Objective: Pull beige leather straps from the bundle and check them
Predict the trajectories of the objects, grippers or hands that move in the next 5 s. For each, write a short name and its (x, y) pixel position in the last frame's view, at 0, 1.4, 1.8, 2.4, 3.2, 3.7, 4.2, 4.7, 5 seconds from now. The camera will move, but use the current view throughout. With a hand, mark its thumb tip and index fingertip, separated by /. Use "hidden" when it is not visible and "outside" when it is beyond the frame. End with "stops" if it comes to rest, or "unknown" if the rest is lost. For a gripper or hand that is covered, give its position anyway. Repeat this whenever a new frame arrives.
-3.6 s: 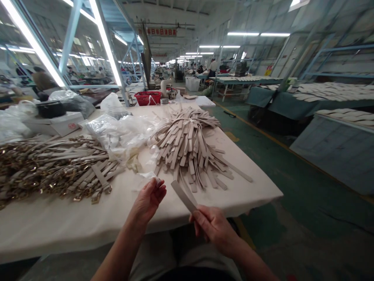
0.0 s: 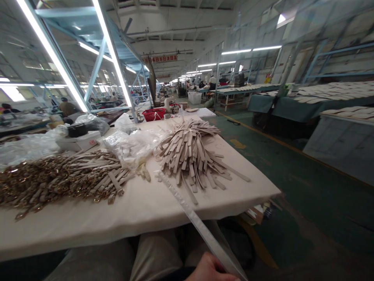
beige leather strap: hidden (174, 222) (172, 212) (164, 207) outside hidden hidden hidden hidden
clear plastic sleeve: hidden (170, 215) (172, 222) (161, 225) outside hidden hidden hidden hidden
clear plastic sleeve: hidden hidden hidden hidden hidden hidden hidden (139, 154) (144, 165)
left hand: outside (153, 175)/(156, 172) (176, 194)/(182, 192) (168, 198)/(174, 204) outside unknown

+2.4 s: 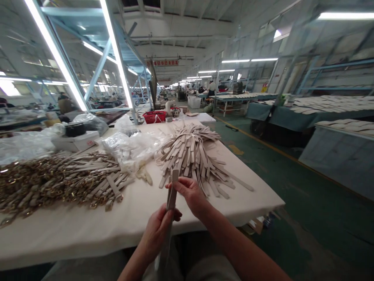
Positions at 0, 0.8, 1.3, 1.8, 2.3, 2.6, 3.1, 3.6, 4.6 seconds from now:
beige leather strap: (169, 219) outside hidden hidden hidden hidden hidden hidden hidden
clear plastic sleeve: (166, 238) outside hidden hidden hidden hidden hidden hidden hidden
clear plastic sleeve: hidden hidden hidden hidden (141, 158) (146, 170) (162, 184) (163, 169) (156, 193)
left hand: (173, 208)/(178, 215) outside unknown
right hand: (172, 182)/(168, 187) (159, 198)/(159, 198) (172, 195)/(171, 196) (177, 200)/(174, 202) (179, 198)/(176, 200) (172, 199)/(167, 192) (158, 177)/(152, 182) (161, 156)/(151, 162) (159, 159)/(151, 163)

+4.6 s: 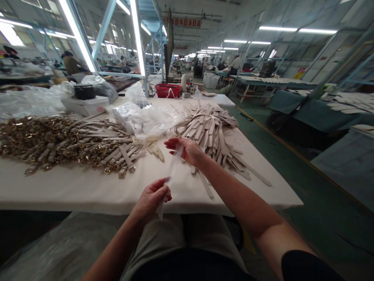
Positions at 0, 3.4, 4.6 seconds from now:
clear plastic sleeve: (172, 172) (187, 204) (171, 191)
bunch of beige leather straps: hidden (253, 168) (204, 224)
left hand: (170, 187)/(171, 180) (196, 209)/(200, 204) (178, 192)/(176, 190)
right hand: (177, 138)/(169, 141) (258, 169)/(253, 178) (219, 228)/(198, 225)

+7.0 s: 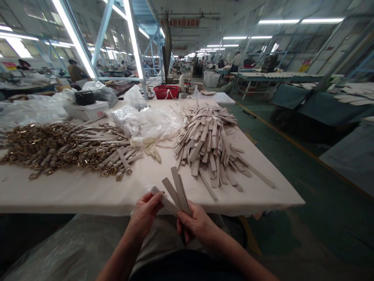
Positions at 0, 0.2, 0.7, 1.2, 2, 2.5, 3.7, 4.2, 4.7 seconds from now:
clear plastic sleeve: (147, 197) (151, 188) (152, 188) (150, 215) (136, 223) (131, 223) (143, 216) (145, 217) (147, 223)
bunch of beige leather straps: (182, 201) (185, 201) (198, 204) (197, 222) (173, 224) (166, 217) (177, 212) (187, 213) (182, 190)
beige leather strap: (168, 205) (170, 207) (177, 208) (179, 232) (163, 233) (158, 225) (165, 220) (169, 226) (169, 234)
left hand: (161, 194)/(161, 195) (160, 194)/(162, 193) (167, 196)/(168, 195) (171, 221)/(171, 222) (158, 226)/(152, 229) (162, 225)/(155, 231) (160, 218)/(156, 221) (157, 219)/(153, 219) (159, 228)/(153, 230)
right hand: (175, 212)/(175, 213) (180, 218)/(176, 219) (190, 220)/(195, 228) (196, 240)/(204, 246) (176, 239)/(184, 247) (171, 230)/(183, 237) (177, 223)/(189, 233) (185, 228)/(198, 241) (172, 208)/(167, 212)

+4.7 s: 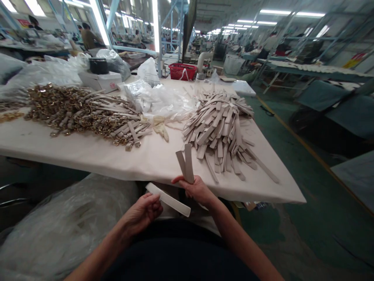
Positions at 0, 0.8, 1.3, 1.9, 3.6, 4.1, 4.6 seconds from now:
clear plastic sleeve: (152, 189) (158, 213) (159, 214) (140, 204) hidden hidden hidden
bunch of beige leather straps: (188, 168) (226, 193) (176, 174) (191, 148) (189, 156) (194, 160) (197, 157)
beige leather strap: (171, 201) (161, 214) (151, 191) (151, 184) hidden hidden hidden
left hand: (162, 195)/(157, 196) (115, 193)/(120, 184) (142, 170)/(148, 166) (167, 169)/(170, 169) unknown
right hand: (176, 181)/(171, 184) (216, 210)/(216, 219) (164, 187)/(169, 193) (174, 163)/(174, 157) (181, 163)/(180, 168) (198, 157)/(182, 169) (198, 160)/(190, 167)

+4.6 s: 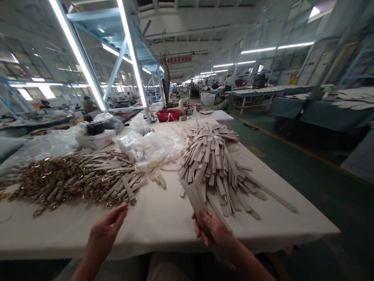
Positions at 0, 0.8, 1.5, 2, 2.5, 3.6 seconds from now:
bunch of beige leather straps: (198, 205) (204, 204) (204, 203) (203, 202) (185, 203) (202, 239)
clear plastic sleeve: hidden hidden (168, 154) (169, 161) (182, 230) (175, 206)
left hand: (125, 215)/(125, 211) (168, 161)/(165, 160) (172, 160)/(169, 161) (166, 169)/(169, 169) (183, 223)/(185, 223) (171, 203)/(173, 203)
right hand: (199, 210)/(193, 220) (207, 210)/(201, 219) unknown

